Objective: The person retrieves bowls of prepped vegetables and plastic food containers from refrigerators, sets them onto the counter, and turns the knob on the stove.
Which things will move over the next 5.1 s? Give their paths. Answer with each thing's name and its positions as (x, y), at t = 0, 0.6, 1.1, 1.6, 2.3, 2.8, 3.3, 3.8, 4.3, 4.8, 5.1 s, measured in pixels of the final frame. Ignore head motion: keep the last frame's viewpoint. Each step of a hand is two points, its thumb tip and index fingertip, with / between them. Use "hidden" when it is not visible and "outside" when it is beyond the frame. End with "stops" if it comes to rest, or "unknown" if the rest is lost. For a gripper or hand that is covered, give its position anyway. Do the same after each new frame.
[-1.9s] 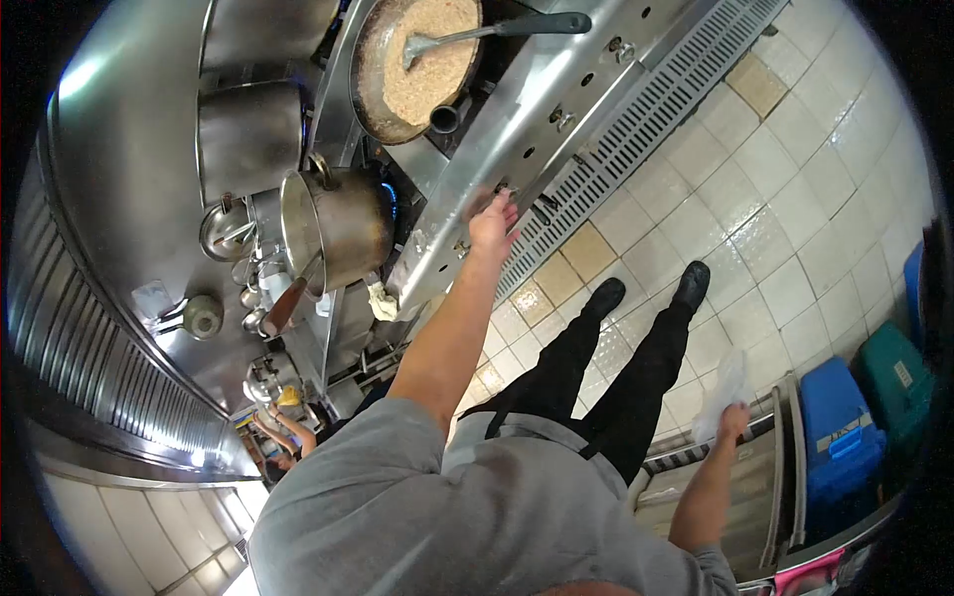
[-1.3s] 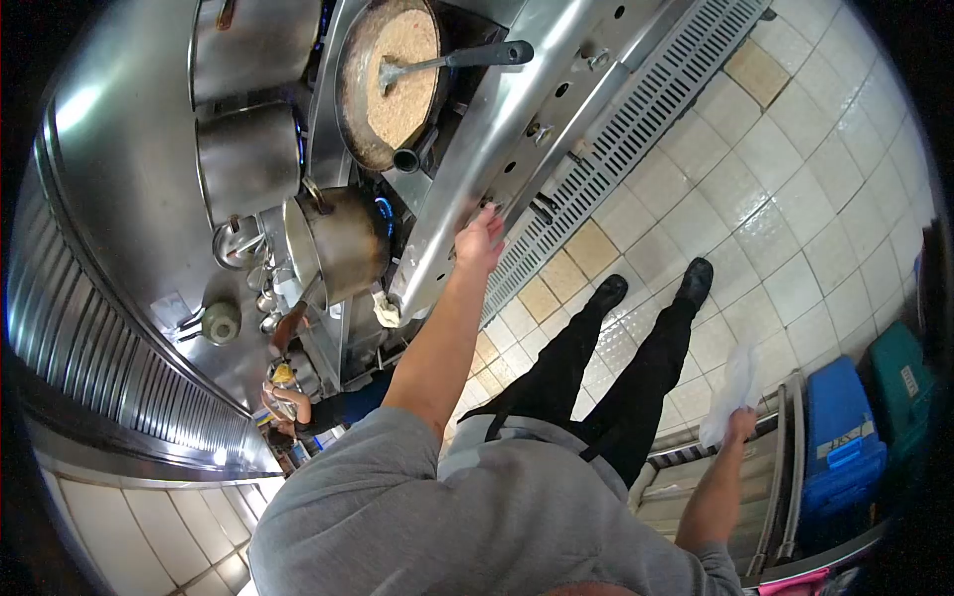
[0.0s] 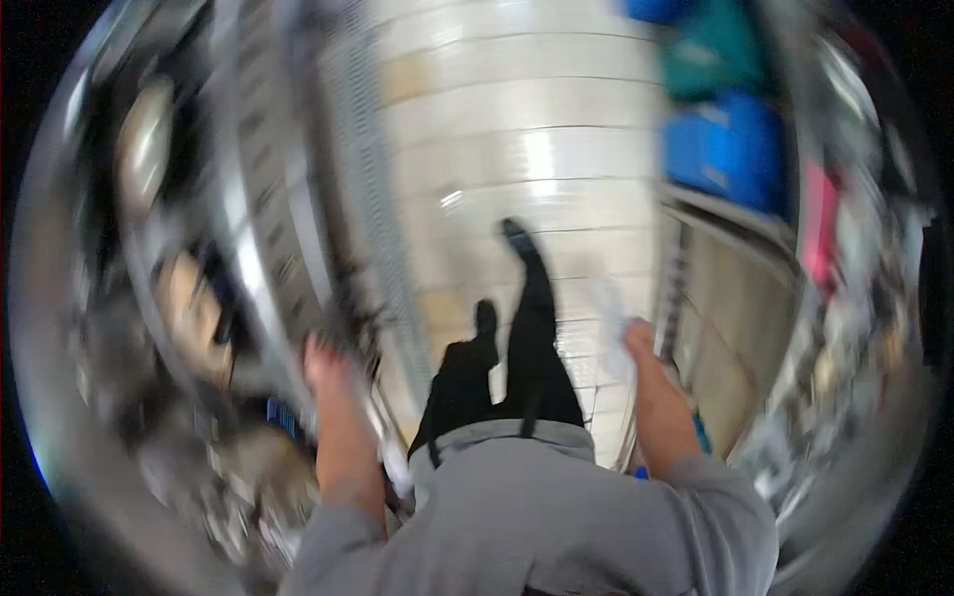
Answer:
clear plastic bag: (611, 325) (616, 505) (595, 594) (596, 583) (600, 570) hidden hidden hidden hidden hidden hidden
left hand: (313, 331)/(321, 330) (523, 382)/(514, 363) (592, 593)/(597, 595) (595, 584)/(598, 581) (598, 572)/(596, 567) (580, 593)/(583, 589) outside outside outside outside outside
right hand: (627, 328)/(628, 326) (617, 530)/(618, 527) (595, 595)/(601, 592) (491, 552)/(489, 548) outside/(521, 595) (536, 589)/(535, 587) (536, 568)/(535, 567) outside outside outside outside

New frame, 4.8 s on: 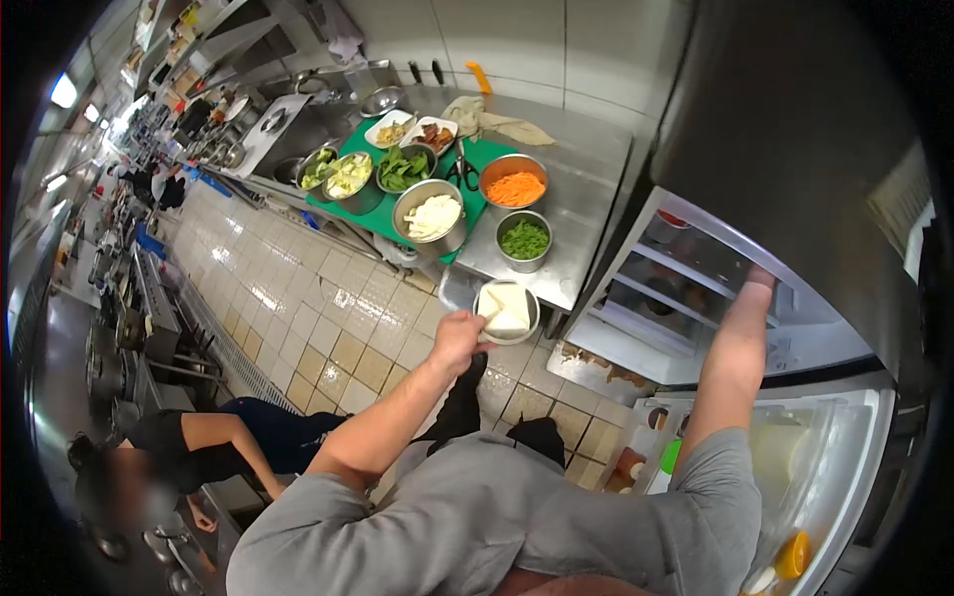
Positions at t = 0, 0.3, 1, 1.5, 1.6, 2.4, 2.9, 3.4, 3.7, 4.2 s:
steel bowl of tofu slices: (505, 310) (498, 260) (522, 178) (525, 158) stops
steel bowl of mushrooms: hidden hidden (575, 362) (534, 185) stops
steel bowl of red and white pieces: (671, 221) (671, 221) (671, 221) (671, 221) (671, 221) (596, 344) (505, 259) (493, 207) stops
steel bowl of white balls: (723, 227) (723, 227) (723, 227) (723, 227) (723, 227) hidden hidden (677, 335) (554, 327) (547, 226)
left hand: (487, 319)/(489, 320) (483, 268)/(485, 267) (499, 185)/(507, 187) (538, 321)/(534, 320) (607, 329)/(606, 318) (573, 338)/(574, 338) (485, 256)/(490, 258) (482, 208)/(489, 215) (498, 262)/(503, 275) (654, 336)/(661, 318)
right hand: (779, 232)/(773, 233) (781, 259)/(776, 262) (586, 378)/(587, 382) (546, 299)/(549, 290) (565, 329)/(564, 321) (734, 222)/(726, 225) (737, 210)/(731, 210) (693, 355)/(688, 360) (577, 347)/(573, 352) (626, 396)/(628, 390)

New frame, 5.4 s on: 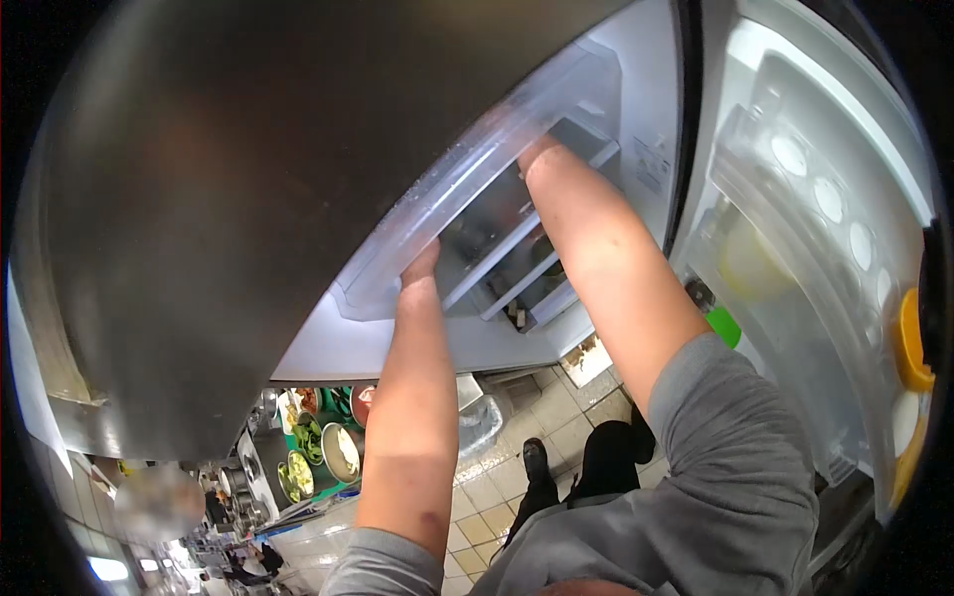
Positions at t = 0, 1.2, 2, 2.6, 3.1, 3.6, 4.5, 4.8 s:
steel bowl of red onion: hidden (565, 173) (505, 446) (422, 376) (403, 347) stops
steel bowl of minced yellow food: hidden (577, 260) (531, 507) (406, 421) (399, 400) stops
steel bowl of carrot slices: hidden hidden (397, 502) (286, 539) (209, 454) (246, 358) (268, 359) (268, 359)
steel bowl of cloudy liquid: hidden (480, 232) (452, 536) (333, 566) (240, 477) (272, 365) (277, 374) (277, 374)
refrigerator door with shelves: (805, 253) (805, 253) (805, 253) (805, 253) (805, 253) (805, 253) (805, 253) (829, 336)
left hand: (424, 201)/(412, 189) (453, 216)/(442, 205) (410, 530)/(407, 525) (301, 556)/(298, 551) (221, 465)/(221, 463) (256, 364)/(256, 362) (240, 409)/(244, 398) (340, 500)/(342, 475)
right hand: (492, 110)/(500, 83) (593, 213)/(579, 200) (515, 488)/(508, 479) (402, 414)/(405, 401) (388, 386)/(391, 358) (505, 519)/(535, 520) outside unknown

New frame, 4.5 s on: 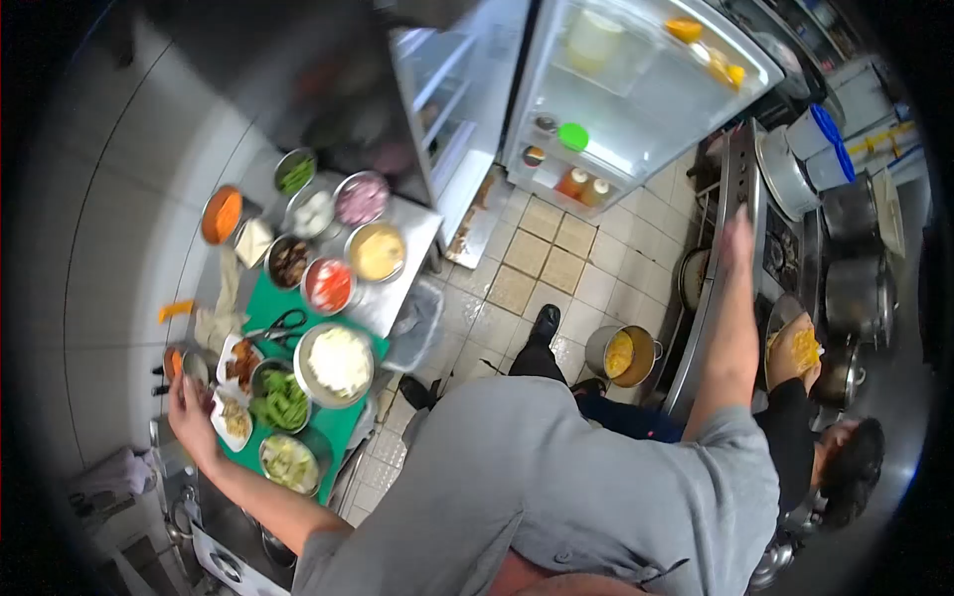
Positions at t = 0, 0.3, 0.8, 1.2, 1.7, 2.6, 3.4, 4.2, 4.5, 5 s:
refrigerator door with shelves: (634, 97) (634, 89) (531, 91) (462, 100) (545, 43) stops
left hand: (187, 375)/(184, 366) (418, 297)/(396, 282) (527, 265)/(514, 260) (466, 205)/(458, 217) (461, 177)/(456, 187) outside outside outside outside outside
right hand: (743, 205)/(734, 224) (771, 92)/(751, 82) (726, 78)/(716, 78) outside outside outside unknown

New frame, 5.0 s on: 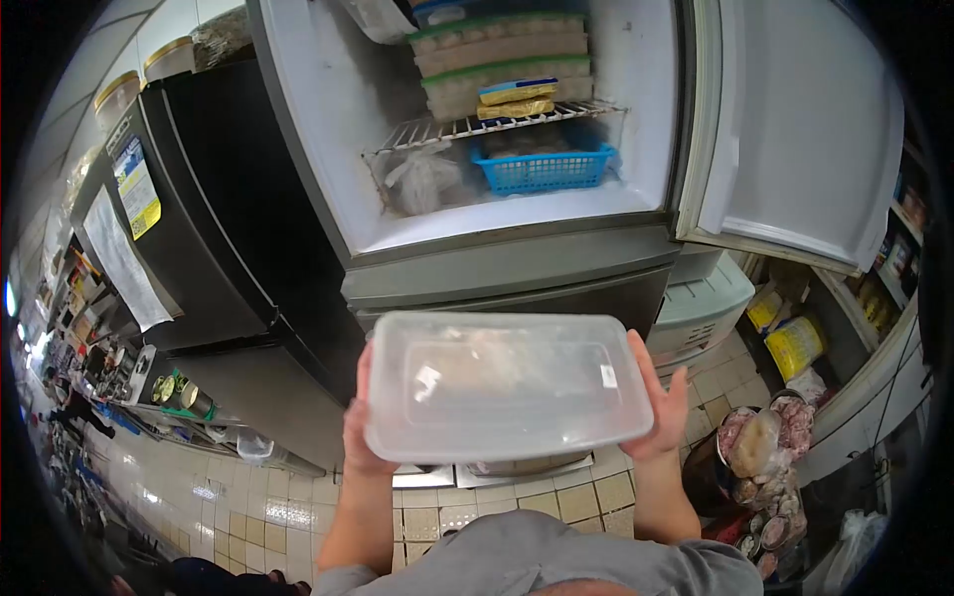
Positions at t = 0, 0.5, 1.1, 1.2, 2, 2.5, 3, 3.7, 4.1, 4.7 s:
translucent plastic food container: (507, 393) (406, 478) (351, 503) (345, 508) (245, 483) (203, 463) (181, 453) (158, 452) (157, 450) (146, 436)
translucent plastic lid: (507, 383) (392, 478) (337, 498) (329, 504) (229, 477) (191, 458) (171, 448) (149, 447) (149, 445) (140, 429)
left hand: (334, 389)/(384, 347) (337, 464)/(322, 441) (296, 501)/(288, 478) (287, 509)/(275, 489) (204, 482)/(201, 473) (181, 480)/(182, 486) (166, 467)/(165, 479) (142, 462)/(148, 467) (144, 460)/(148, 463) (126, 435)/(131, 433)
right hand: (660, 372)/(630, 333) (456, 490)/(472, 441) (398, 477)/(409, 474) (390, 485)/(399, 482) (257, 466)/(262, 462) (197, 444)/(201, 432) (180, 441)/(180, 424) (155, 443)/(156, 427) (154, 442)/(155, 425) (146, 426)/(155, 416)

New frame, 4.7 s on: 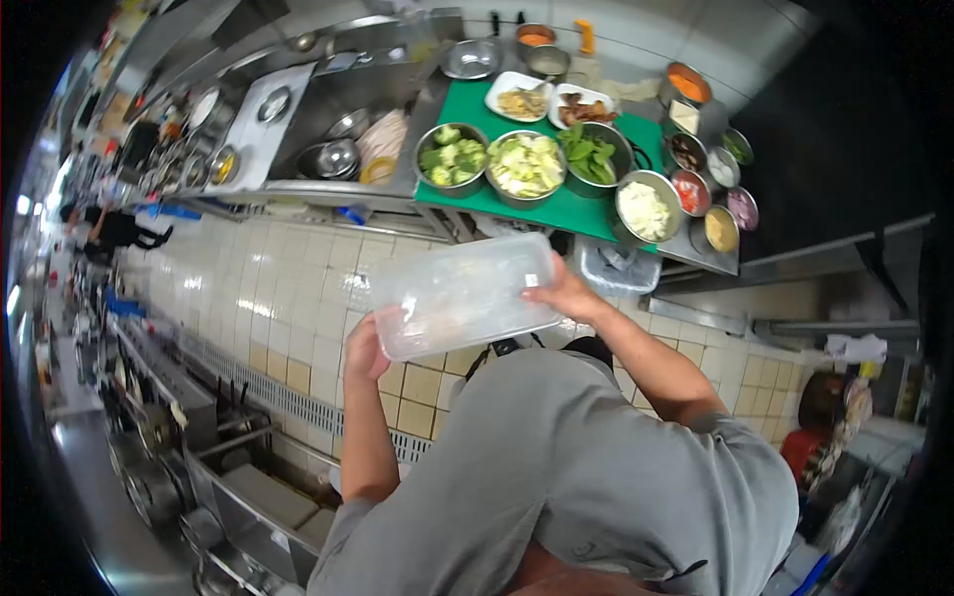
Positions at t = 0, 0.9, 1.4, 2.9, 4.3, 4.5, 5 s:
refrigerator door with shelves: (805, 298) (805, 298) (805, 298) (832, 382) (757, 411) (755, 413) (826, 392)
translucent plastic food container: (465, 301) (434, 343) (557, 309) (726, 329) (627, 353) (635, 353) (673, 402)
translucent plastic lid: (465, 294) (495, 231) (596, 306) (726, 335) hidden hidden hidden
left hand: (380, 317)/(393, 301) (382, 381)/(361, 341) (475, 344)/(472, 291) (697, 331)/(697, 310) (630, 345)/(617, 345) (636, 345)/(627, 346) (678, 382)/(676, 383)
right hand: (521, 290)/(531, 250) (498, 174)/(492, 162) (558, 249)/(543, 248) (872, 454)/(877, 425) (706, 525)/(700, 528) (728, 513)/(722, 516) (855, 482)/(853, 484)

